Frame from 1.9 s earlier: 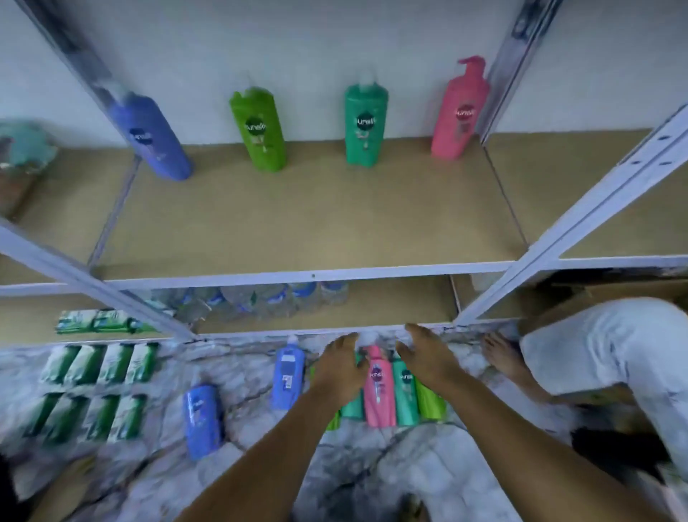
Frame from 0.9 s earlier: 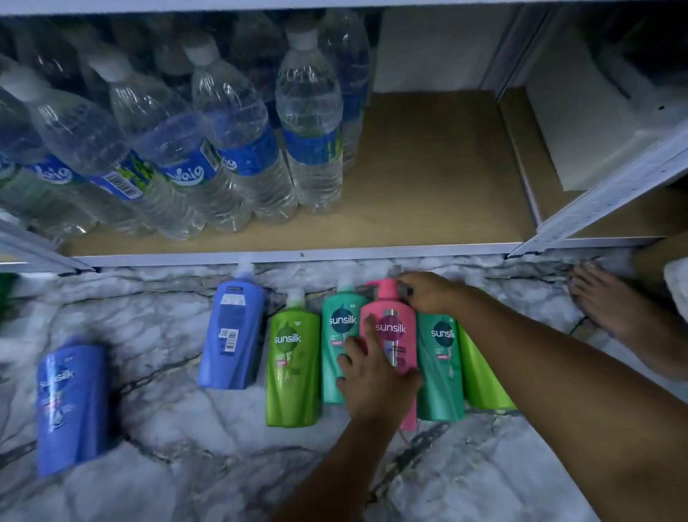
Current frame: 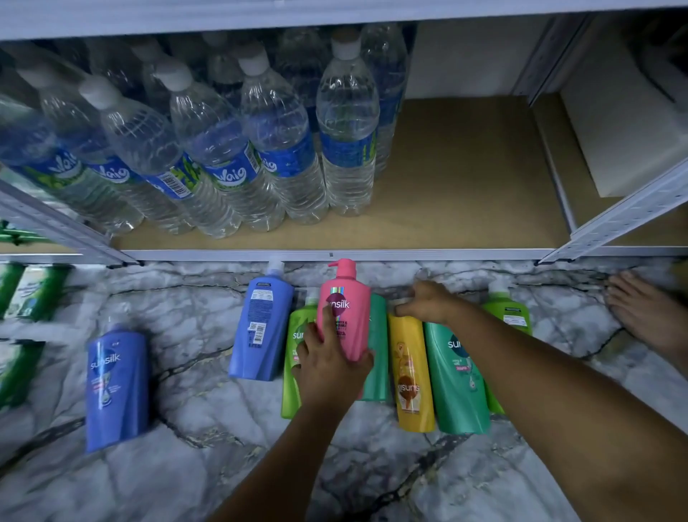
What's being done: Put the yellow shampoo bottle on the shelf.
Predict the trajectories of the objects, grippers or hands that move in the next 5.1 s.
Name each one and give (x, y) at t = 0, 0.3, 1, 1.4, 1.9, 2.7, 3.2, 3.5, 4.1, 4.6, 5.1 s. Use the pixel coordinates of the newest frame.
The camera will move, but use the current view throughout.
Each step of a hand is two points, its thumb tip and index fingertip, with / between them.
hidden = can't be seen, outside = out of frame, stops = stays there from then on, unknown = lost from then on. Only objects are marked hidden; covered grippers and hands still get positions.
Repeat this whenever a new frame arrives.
yellow shampoo bottle: (412, 372) (411, 371) (498, 332) (650, 373) hidden hidden hidden hidden hidden hidden hidden
pink pump shampoo bottle: (345, 317) (345, 320) (337, 301) (343, 337) stops
left hand: (371, 348)/(321, 302) (371, 354)/(322, 309) (383, 356)/(392, 345) (403, 175)/(405, 92) unknown
right hand: (386, 315)/(398, 305) (397, 311)/(412, 304) (617, 311)/(639, 302) unknown

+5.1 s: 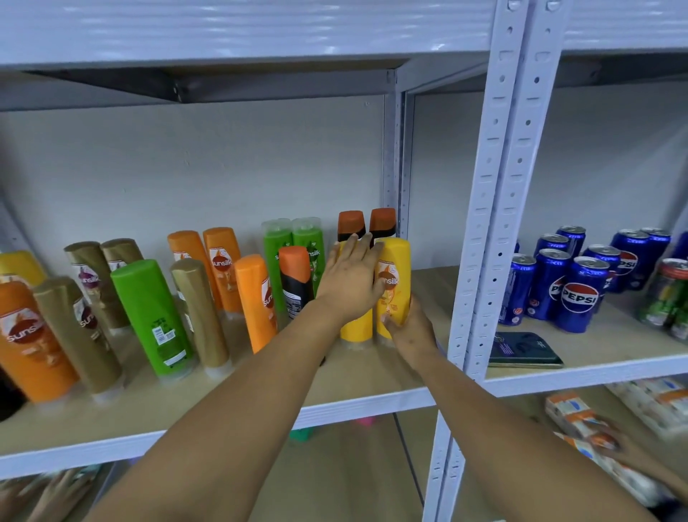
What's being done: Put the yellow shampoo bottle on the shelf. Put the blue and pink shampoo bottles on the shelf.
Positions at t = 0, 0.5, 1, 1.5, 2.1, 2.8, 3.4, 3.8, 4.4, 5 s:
left hand: (384, 274)/(380, 237) (369, 326)/(363, 286) outside/(258, 481) outside outside outside outside outside outside outside
right hand: (383, 312)/(401, 291) (374, 347)/(397, 318) outside/(348, 477) outside outside outside outside outside outside outside

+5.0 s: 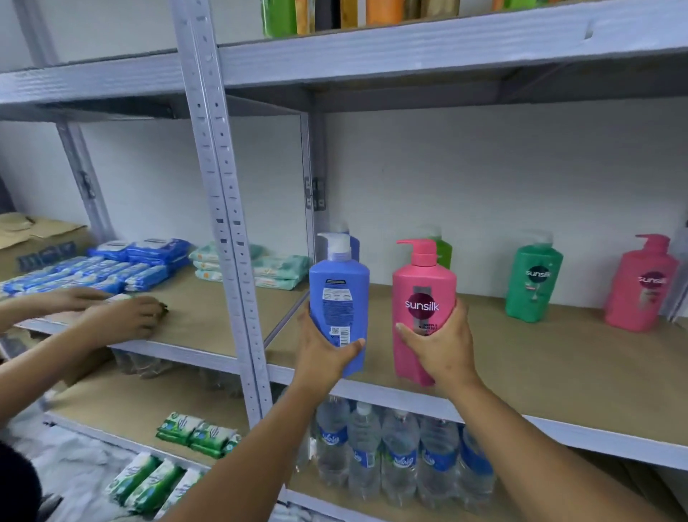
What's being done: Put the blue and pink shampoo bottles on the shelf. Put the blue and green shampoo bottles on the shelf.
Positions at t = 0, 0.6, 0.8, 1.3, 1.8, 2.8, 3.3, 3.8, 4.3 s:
left hand: (362, 340)/(326, 307) (352, 336)/(321, 308) (354, 334)/(319, 304) (353, 333)/(323, 310) (346, 338)/(308, 312) outside outside outside outside
right hand: (398, 326)/(439, 296) (397, 331)/(436, 300) (397, 329)/(435, 298) (397, 333)/(434, 304) (401, 342)/(425, 322) outside outside outside outside

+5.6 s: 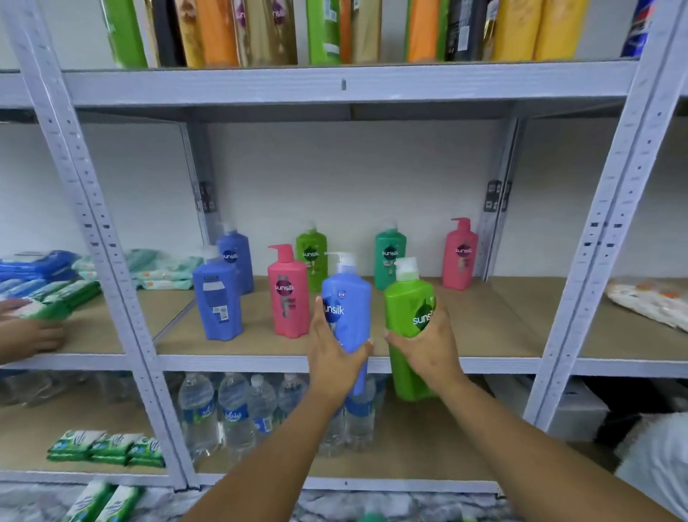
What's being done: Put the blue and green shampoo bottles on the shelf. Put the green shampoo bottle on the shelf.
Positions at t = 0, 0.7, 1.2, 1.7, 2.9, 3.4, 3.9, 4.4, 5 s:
blue pump shampoo bottle: (346, 326) (356, 300) (347, 296) (347, 295) (339, 303) stops
lime green pump shampoo bottle: (411, 336) (414, 301) (401, 297) (402, 296) (393, 300) stops
teal green pump shampoo bottle: outside outside outside outside outside outside outside outside (423, 412)
teal green pump shampoo bottle: outside outside outside outside outside outside outside outside (499, 429)
left hand: (374, 340)/(323, 300) (380, 310)/(339, 279) (372, 305)/(330, 275) (371, 306)/(329, 277) (381, 484)/(363, 464) outside outside outside/(356, 507) (453, 442)/(401, 385)
right hand: (383, 334)/(419, 302) (390, 298)/(421, 272) (380, 295)/(414, 269) (378, 296)/(415, 270) (412, 505)/(431, 492) outside outside outside/(453, 512) (471, 428)/(507, 387)

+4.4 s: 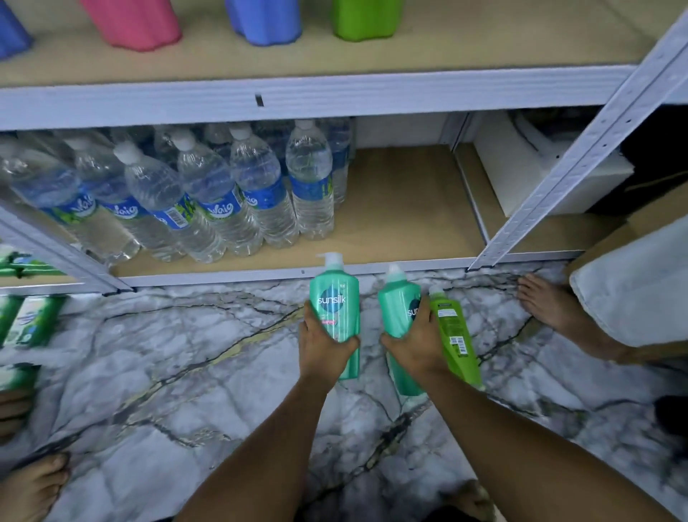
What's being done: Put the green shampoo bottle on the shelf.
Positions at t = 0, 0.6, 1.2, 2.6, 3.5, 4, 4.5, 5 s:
teal green pump shampoo bottle: (335, 321) (427, 156) outside outside stops
teal green pump shampoo bottle: (403, 332) (584, 184) outside outside outside stops
left hand: (359, 339)/(308, 300) (469, 218)/(362, 112) outside outside (480, 41)/(445, 8) (437, 300)/(422, 301) (434, 309)/(411, 307) (443, 312)/(431, 306)
right hand: (380, 337)/(424, 295) (514, 187)/(608, 99) outside outside (561, 60)/(596, 33) (470, 314)/(494, 299) (433, 349)/(467, 332) (427, 348)/(465, 327)

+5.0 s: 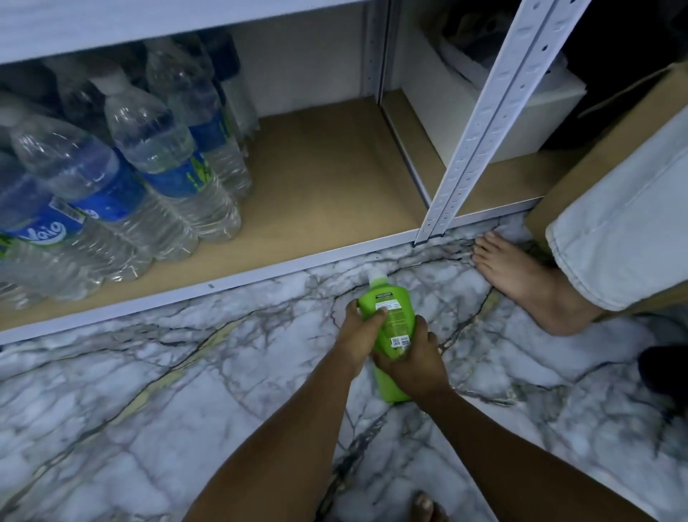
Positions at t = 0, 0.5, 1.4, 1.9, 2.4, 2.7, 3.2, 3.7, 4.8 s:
lime green pump shampoo bottle: (389, 339) (421, 234) hidden hidden outside outside outside outside outside
left hand: (384, 307)/(371, 301) (421, 182)/(387, 154) unknown
right hand: (370, 356)/(414, 318) (373, 277)/(437, 201) outside outside outside outside outside unknown

